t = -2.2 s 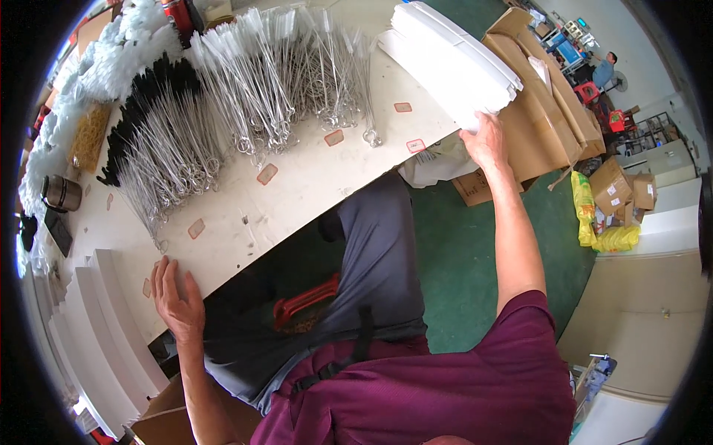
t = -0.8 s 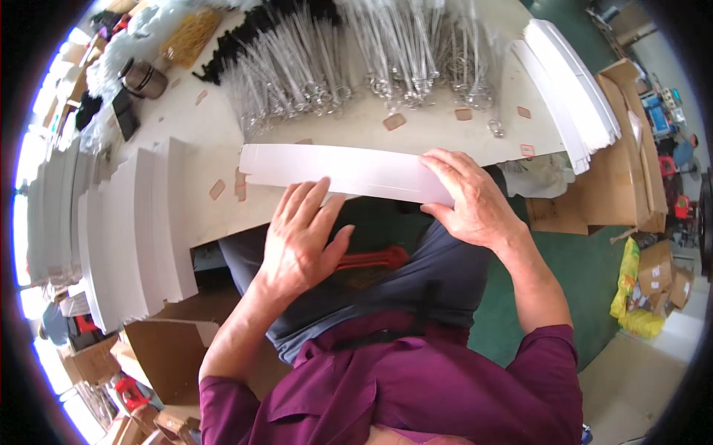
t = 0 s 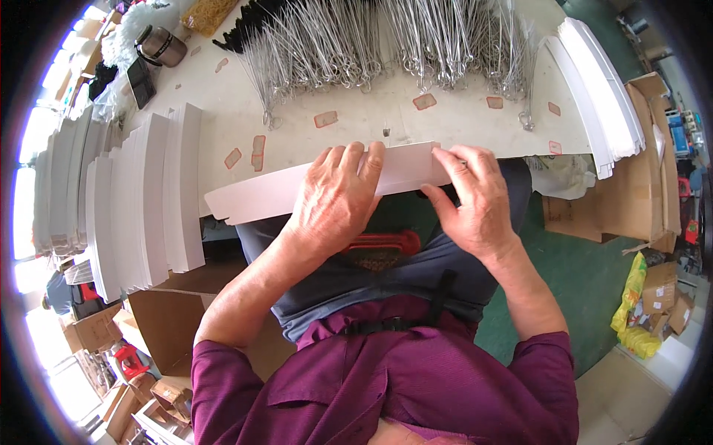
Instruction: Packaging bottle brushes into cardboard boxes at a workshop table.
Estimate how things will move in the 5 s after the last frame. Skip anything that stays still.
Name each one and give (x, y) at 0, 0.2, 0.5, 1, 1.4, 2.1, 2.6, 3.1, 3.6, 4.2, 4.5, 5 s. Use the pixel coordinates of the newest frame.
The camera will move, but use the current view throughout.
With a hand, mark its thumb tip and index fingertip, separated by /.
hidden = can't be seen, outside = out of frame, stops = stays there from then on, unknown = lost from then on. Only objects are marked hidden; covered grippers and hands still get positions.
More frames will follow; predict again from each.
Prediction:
long white cardboard box: (329, 184) (325, 185) (323, 192) (315, 189) (319, 186) (328, 181) (344, 176) (347, 172) (349, 146) (350, 150) (351, 158) (360, 164)
left hand: (370, 194)/(374, 142) (369, 193)/(373, 145) (362, 201)/(367, 151) (360, 193)/(367, 150) (364, 197)/(374, 149) (374, 193)/(381, 150) (366, 199)/(363, 147) (364, 195)/(356, 143) (362, 168)/(353, 124) (364, 169)/(350, 127) (364, 175)/(351, 134) (371, 191)/(356, 137)
right hand: (430, 189)/(439, 148) (417, 192)/(432, 152) (416, 189)/(423, 165) (423, 182)/(418, 164) (431, 173)/(416, 168) (427, 193)/(437, 145) (423, 194)/(418, 144) (413, 189)/(407, 138) (420, 159)/(413, 119) (419, 160)/(407, 123) (419, 168)/(408, 130) (414, 181)/(405, 137)

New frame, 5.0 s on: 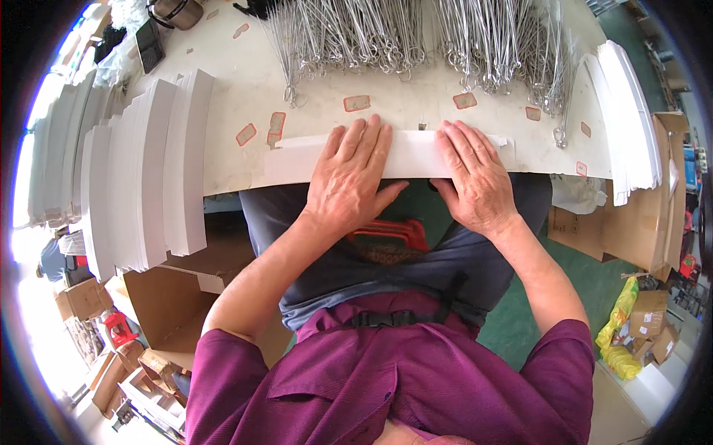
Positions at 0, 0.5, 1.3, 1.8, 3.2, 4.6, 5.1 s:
long white cardboard box: (388, 155) (388, 151) (345, 226) (332, 238) (340, 278) (336, 277) (331, 266)
left hand: (395, 184)/(388, 126) (338, 175)/(319, 119) (384, 236)/(377, 179) (371, 238)/(365, 189) (394, 245)/(378, 211) (388, 252)/(374, 212) (383, 251)/(382, 212)
right hand: (441, 180)/(440, 134) (442, 177)/(445, 130) (428, 207)/(410, 178) (420, 216)/(430, 188) (392, 237)/(399, 233) (388, 224)/(391, 221) (401, 222)/(402, 223)

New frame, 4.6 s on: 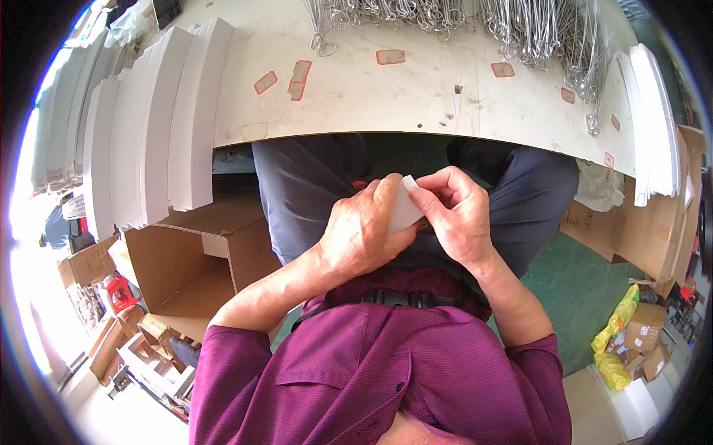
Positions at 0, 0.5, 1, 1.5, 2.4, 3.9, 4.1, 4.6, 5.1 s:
long white cardboard box: (350, 243) (346, 230) (348, 231) (348, 230) (370, 186) (356, 96) (342, 89) stops
left hand: (408, 220)/(399, 175) (404, 218)/(408, 175) (406, 218)/(409, 171) (406, 219)/(404, 168) (387, 206)/(381, 150) (311, 26)/(304, 40) (297, 4)/(288, 16) outside (137, 28)/(153, 49)
right hand: (413, 188)/(416, 186) (428, 188)/(429, 189) (429, 191)/(426, 190) (403, 212)/(418, 165) (481, 156)/(482, 126) (452, 109)/(472, 76) (431, 86)/(445, 47) (326, 32)/outside (324, 27)/outside

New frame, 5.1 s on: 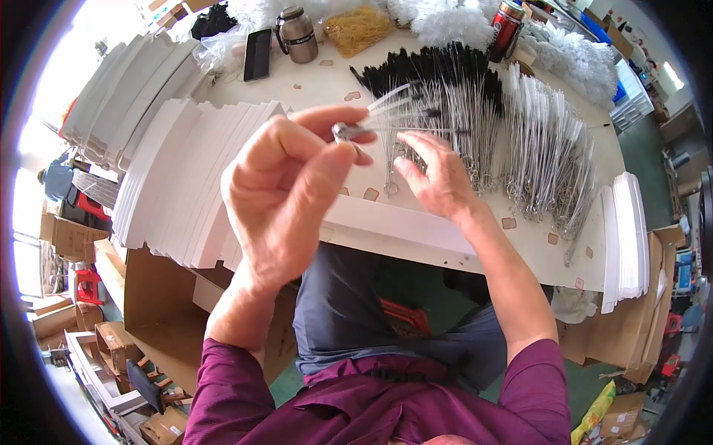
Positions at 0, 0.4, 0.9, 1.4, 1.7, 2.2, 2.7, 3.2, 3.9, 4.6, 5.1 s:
set of black-bristled brushes on a ring: (401, 117) (499, 209) (534, 227) (546, 247) (562, 262) (566, 273) (565, 273) (578, 275) (574, 273) (577, 268) (584, 253)
set of white-bristled brushes on a ring: (584, 220) (584, 220) (584, 220) (584, 220) (584, 220) (584, 220) (584, 220) (584, 220) (584, 220) (582, 223) (572, 229)
left hand: (348, 151)/(343, 170) (437, 279)/(414, 283) (444, 275)/(442, 282) (473, 306)/(474, 308) (492, 268)/(491, 266) (546, 230)/(543, 220) (556, 219)/(550, 215) (557, 230)/(556, 219) (555, 262)/(554, 251) (561, 263)/(560, 260) (543, 257)/(542, 256)
right hand: (398, 167)/(404, 136) (505, 225)/(456, 177) (541, 220)/(518, 204) (559, 236)/(546, 220) (571, 249)/(563, 236) (575, 260)/(567, 251) (574, 260)/(566, 252) (582, 265)/(572, 259) (579, 263)/(568, 257) (583, 258)/(572, 253) (592, 243)/(581, 238)

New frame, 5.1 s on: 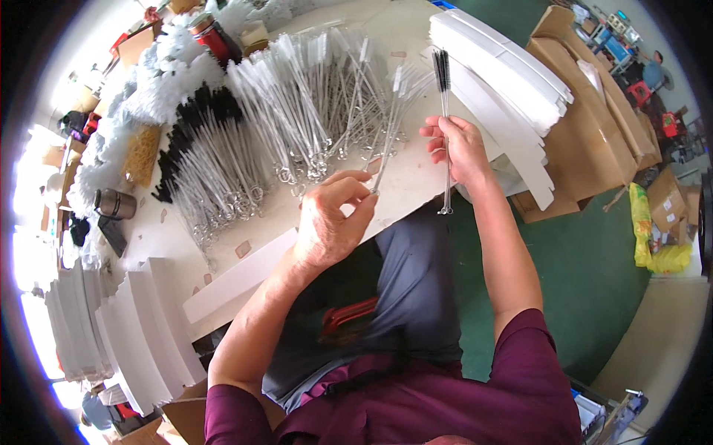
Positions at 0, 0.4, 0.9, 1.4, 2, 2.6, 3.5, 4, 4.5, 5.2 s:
long white cardboard box: (245, 274) (245, 274) (245, 274) (245, 274) (245, 274) (245, 274) (243, 283) (157, 287) (164, 285) (185, 299)
set of black-bristled brushes on a ring: (447, 133) (490, 122) (474, 97) (477, 88) (306, 228) (324, 263) (346, 267) (329, 281) (321, 325) (308, 315)
set of white-bristled brushes on a ring: (389, 136) (389, 121) (298, 52) (255, 163) (316, 252) (322, 258) (352, 257) (339, 272) (328, 322) (319, 310)
left hand: (368, 200)/(365, 200) (360, 172)/(362, 175) (170, 61)/(190, 56) (101, 142)/(118, 156) (204, 212)/(221, 222) (224, 227)/(226, 231) (261, 304)/(226, 273) (166, 284)/(180, 272) (151, 274)/(167, 251) (181, 289)/(204, 267)
right hand: (444, 117)/(430, 123) (489, 123)/(490, 130) (477, 103)/(478, 109) (475, 100)/(474, 102) (314, 238)/(308, 258) (330, 269)/(323, 284) (348, 270)/(346, 288) (336, 291)/(339, 309) (322, 332)/(335, 346) (311, 320)/(311, 322)

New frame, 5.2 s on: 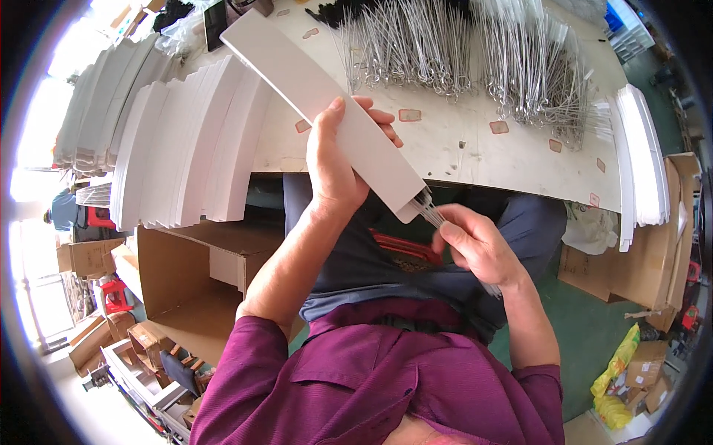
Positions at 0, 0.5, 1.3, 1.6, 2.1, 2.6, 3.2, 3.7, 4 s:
long white cardboard box: (329, 113) (360, 148) (351, 240) (358, 242) (364, 239) (365, 245) (366, 244) (361, 251) (362, 253)
set of black-bristled brushes on a ring: (437, 220) (458, 212) hidden hidden (437, 224) (437, 224) hidden hidden hidden
set of white-bristled brushes on a ring: (439, 222) (462, 214) (431, 226) (442, 228) (436, 222) (434, 221) (429, 215) hidden hidden
left hand: (334, 100)/(370, 101) (401, 241)/(399, 219) (391, 244)/(391, 211) (400, 248)/(402, 217) (398, 247)/(398, 211) (401, 248)/(400, 216) (401, 250)/(399, 215) (407, 253)/(409, 206) (412, 251)/(418, 206)
right hand: (442, 227)/(429, 229) (452, 209)/(440, 209) (492, 181)/(505, 169) (470, 187)/(476, 199) (467, 202)/(453, 203) (448, 209)/(447, 204) (436, 222)/(432, 204) (437, 239)/(425, 229) (433, 232)/(432, 211)

